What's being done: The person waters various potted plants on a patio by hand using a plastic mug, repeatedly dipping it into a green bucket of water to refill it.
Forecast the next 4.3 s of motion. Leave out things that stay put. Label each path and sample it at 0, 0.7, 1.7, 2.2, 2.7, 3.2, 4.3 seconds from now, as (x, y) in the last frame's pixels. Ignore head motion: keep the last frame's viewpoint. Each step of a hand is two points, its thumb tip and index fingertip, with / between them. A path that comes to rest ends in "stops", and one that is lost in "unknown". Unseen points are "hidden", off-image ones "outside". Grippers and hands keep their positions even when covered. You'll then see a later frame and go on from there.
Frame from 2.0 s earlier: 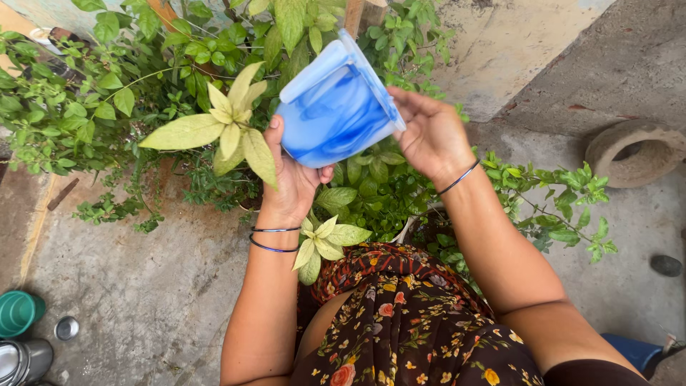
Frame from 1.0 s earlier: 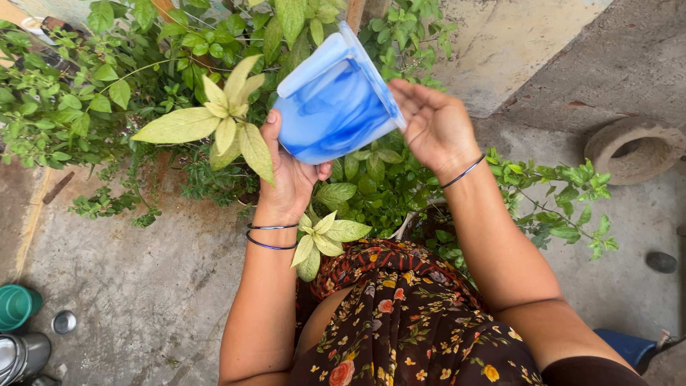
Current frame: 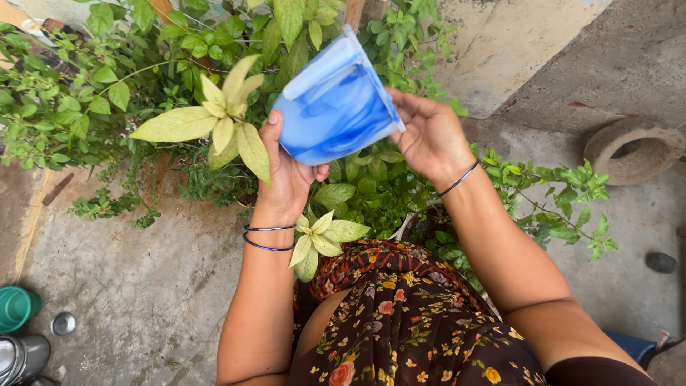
right hand: (409, 94)/(385, 93) (421, 89)/(397, 84) (406, 95)/(380, 93) (415, 92)/(391, 88) (415, 93)/(391, 89) (410, 94)/(386, 91) (400, 98)/(377, 99)

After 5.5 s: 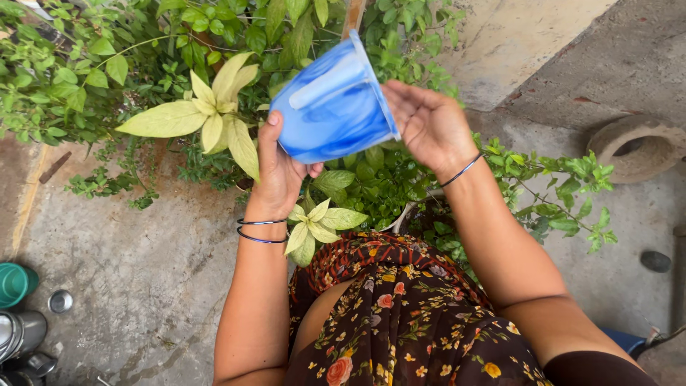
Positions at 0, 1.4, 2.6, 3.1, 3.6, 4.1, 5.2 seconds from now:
blue marbled plastic mug: (334, 105) (256, 213) (327, 178) (397, 181) (403, 175) (392, 170) (345, 164)
left hand: (270, 112)/(310, 106) (167, 233)/(228, 198) (257, 192)/(306, 181) (341, 192)/(360, 171) (347, 181)/(380, 177) (347, 178)/(374, 179) (304, 158)/(328, 168)
right hand: (413, 88)/(390, 84) (315, 167)/(288, 163) (381, 143)/(351, 144) (442, 149)/(418, 145) (449, 146)/(426, 144) (444, 146)/(424, 145) (394, 144)/(385, 146)

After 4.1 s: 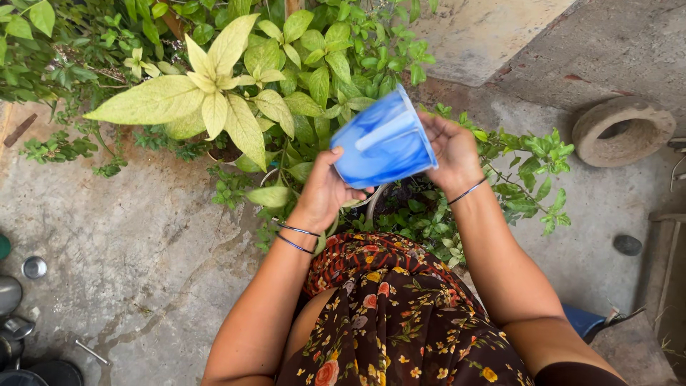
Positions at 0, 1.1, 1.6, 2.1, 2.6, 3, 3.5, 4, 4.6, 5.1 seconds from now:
blue marbled plastic mug: (384, 140) (334, 133) (340, 133) (353, 134) (364, 135) (362, 134) (359, 141) (351, 153) (346, 149) (365, 149)
left hand: (336, 147)/(364, 150) (289, 124)/(316, 137) (295, 127)/(320, 137) (312, 124)/(335, 137) (323, 124)/(344, 143) (319, 127)/(338, 138) (319, 131)/(339, 145) (312, 144)/(335, 157) (302, 149)/(324, 151) (321, 157)/(343, 161)
right hand: (438, 118)/(416, 116) (385, 115)/(375, 117) (408, 122)/(392, 119) (410, 129)/(394, 127) (409, 134)/(393, 128) (407, 136)/(391, 134) (411, 135)/(395, 132) (392, 150)/(377, 149) (396, 144)/(383, 142) (399, 151)/(382, 144)

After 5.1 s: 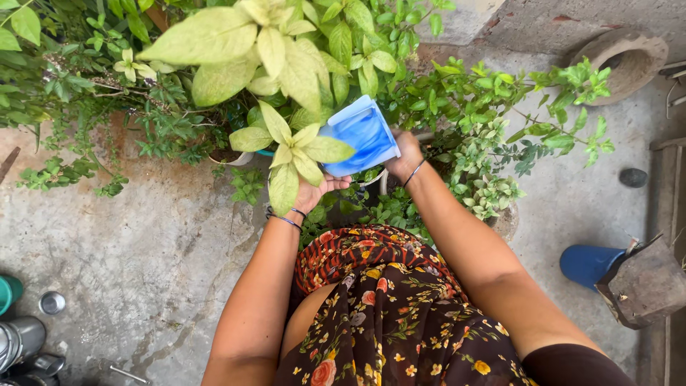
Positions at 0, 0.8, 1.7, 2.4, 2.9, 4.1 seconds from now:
blue marbled plastic mug: (356, 137) (366, 140) (361, 140) (365, 140) (361, 138) (379, 136)
left hand: (313, 152)/(335, 152) (320, 150)/(341, 152) (316, 156)/(332, 147) (316, 155)/(336, 155) (313, 152)/(336, 155) (329, 146)/(350, 153)
right hand: (389, 132)/(371, 128) (395, 136)/(380, 132) (397, 144)/(381, 142) (393, 137)/(380, 134) (398, 135)/(385, 131) (406, 136)/(390, 132)

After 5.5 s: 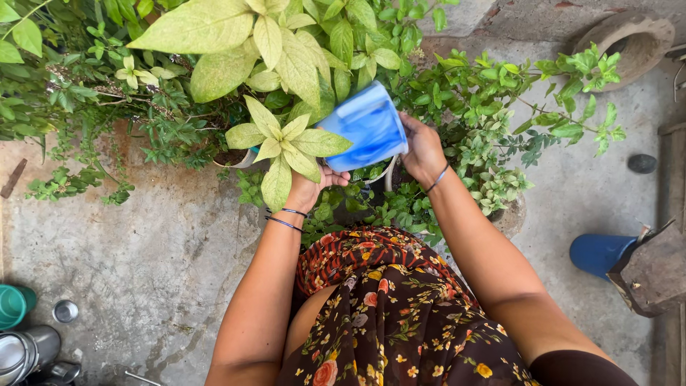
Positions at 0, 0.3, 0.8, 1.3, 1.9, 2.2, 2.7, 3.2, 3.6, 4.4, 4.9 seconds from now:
blue marbled plastic mug: (363, 128) (355, 136) (413, 185) (445, 297) (400, 287) (388, 300) (391, 307) (426, 314) (444, 229) (413, 168) (413, 161)
left hand: (322, 148)/(335, 147) (311, 148)/(336, 155) (364, 183)/(366, 187) (347, 172)/(351, 174) (351, 167)/(361, 173) (364, 171)/(374, 178) (381, 181)/(391, 188) (398, 200)/(408, 205) (413, 203)/(411, 203) (385, 149)/(404, 160) (382, 145)/(406, 158)
right hand: (406, 113)/(390, 114) (405, 129)/(387, 124) (426, 205)/(425, 199) (439, 301)/(440, 304) (401, 290)/(398, 289) (391, 291)/(389, 292) (388, 316)/(384, 311) (418, 330)/(419, 320) (437, 258)/(436, 247) (450, 173)/(445, 162) (464, 174)/(465, 160)

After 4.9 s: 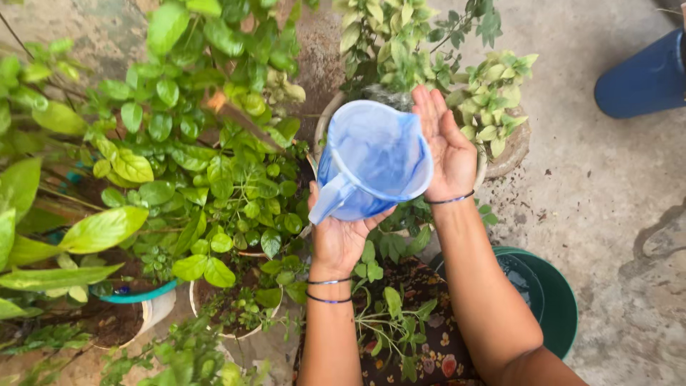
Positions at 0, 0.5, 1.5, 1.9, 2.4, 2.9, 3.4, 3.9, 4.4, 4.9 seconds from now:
blue marbled plastic mug: (372, 162) (362, 164) (398, 167) (381, 159) (361, 155) (302, 178) (161, 303) outside outside outside
left hand: (310, 182)/(357, 162) (298, 189)/(344, 165) (335, 183)/(386, 174) (317, 180)/(370, 165) (279, 215)/(336, 181) (216, 247)/(279, 197) outside/(171, 325) outside outside outside
right hand: (453, 112)/(435, 88) (490, 99)/(471, 69) (459, 113)/(438, 96) (455, 113)/(433, 94) (375, 174)/(361, 159) (337, 257)/(325, 248) (281, 270)/(271, 243) (285, 309)/(304, 291) (158, 376)/(126, 374) (157, 340)/(124, 332)

